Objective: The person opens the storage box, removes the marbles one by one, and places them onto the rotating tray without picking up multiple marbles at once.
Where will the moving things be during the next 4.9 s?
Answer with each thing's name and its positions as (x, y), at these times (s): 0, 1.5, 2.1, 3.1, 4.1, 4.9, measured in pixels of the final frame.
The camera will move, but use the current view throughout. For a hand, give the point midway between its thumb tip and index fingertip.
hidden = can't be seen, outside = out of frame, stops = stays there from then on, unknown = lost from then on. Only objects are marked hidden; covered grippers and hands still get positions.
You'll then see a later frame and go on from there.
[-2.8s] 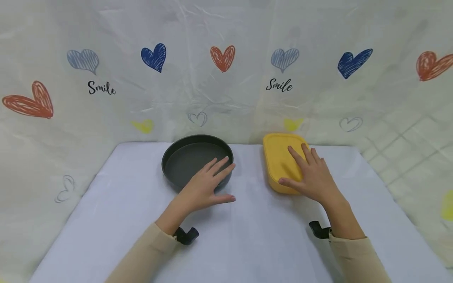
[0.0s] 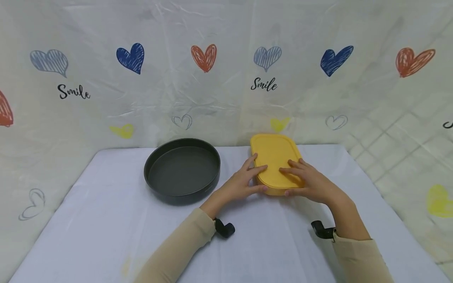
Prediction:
yellow plastic box lid: (277, 160) (277, 157) (279, 153) (281, 147) (295, 128) (322, 130)
right hand: (289, 182) (290, 179) (294, 173) (303, 162) (322, 144) (357, 142)

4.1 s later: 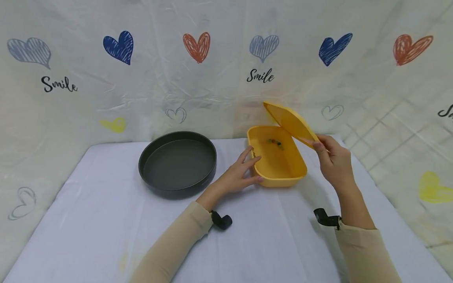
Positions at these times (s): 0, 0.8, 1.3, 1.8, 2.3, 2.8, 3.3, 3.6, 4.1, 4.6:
yellow plastic box lid: (292, 124) (319, 127) (321, 137) (322, 147) (323, 155) (319, 158) stops
right hand: (320, 140) (355, 138) unknown

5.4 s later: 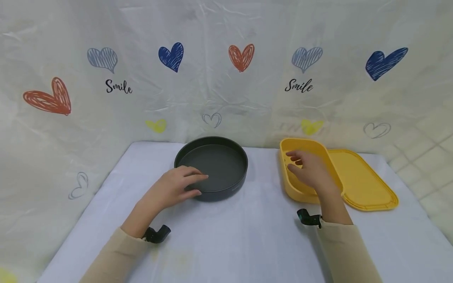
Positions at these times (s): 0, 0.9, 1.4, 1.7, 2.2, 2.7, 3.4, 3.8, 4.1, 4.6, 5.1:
small glass marble: hidden (292, 173) (291, 173) (292, 174) (289, 161) (279, 153) (250, 137) (241, 139) (235, 146) (222, 156) (217, 164)
left hand: (209, 188) (193, 189) stops
right hand: (294, 161) (292, 173) (294, 175) (296, 178) (294, 160) (287, 150) (258, 133) (249, 136) (242, 143) (228, 154) (222, 163)

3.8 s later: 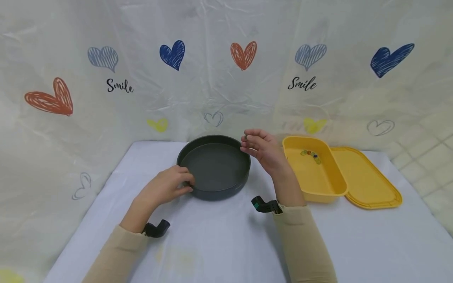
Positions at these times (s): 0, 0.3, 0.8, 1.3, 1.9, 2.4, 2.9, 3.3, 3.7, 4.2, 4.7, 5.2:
small glass marble: (243, 138) (238, 145) (225, 155) (220, 163) (217, 174) (217, 176) hidden hidden hidden hidden hidden hidden
right hand: (252, 135) (245, 142) (231, 154) (224, 163) (223, 175) (222, 176) (224, 167) (247, 149) (289, 143) (299, 154) (295, 162) (296, 169)

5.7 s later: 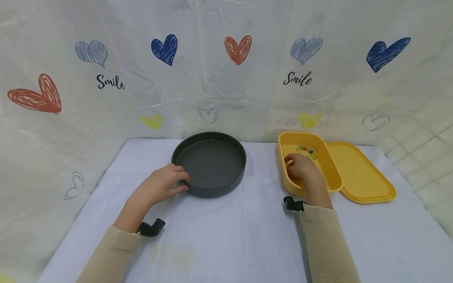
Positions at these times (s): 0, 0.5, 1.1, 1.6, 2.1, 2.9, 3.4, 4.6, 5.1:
small green glass marble: (287, 165) (287, 163) (283, 148) (264, 152) (250, 152) (231, 155) (214, 155) (207, 171) (207, 174)
right hand: (293, 167) (293, 164) (288, 147) (269, 144) (256, 147) (237, 153) (219, 153) (213, 172) (212, 174)

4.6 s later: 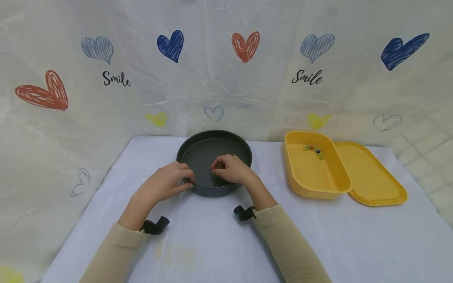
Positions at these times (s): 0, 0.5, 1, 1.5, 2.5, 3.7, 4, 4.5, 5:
small green glass marble: (212, 171) (212, 173) (212, 174) hidden hidden (198, 142) stops
right hand: (218, 171) (217, 173) (218, 173) (226, 157) (282, 130) (298, 154) (296, 158) (299, 167) (299, 158)

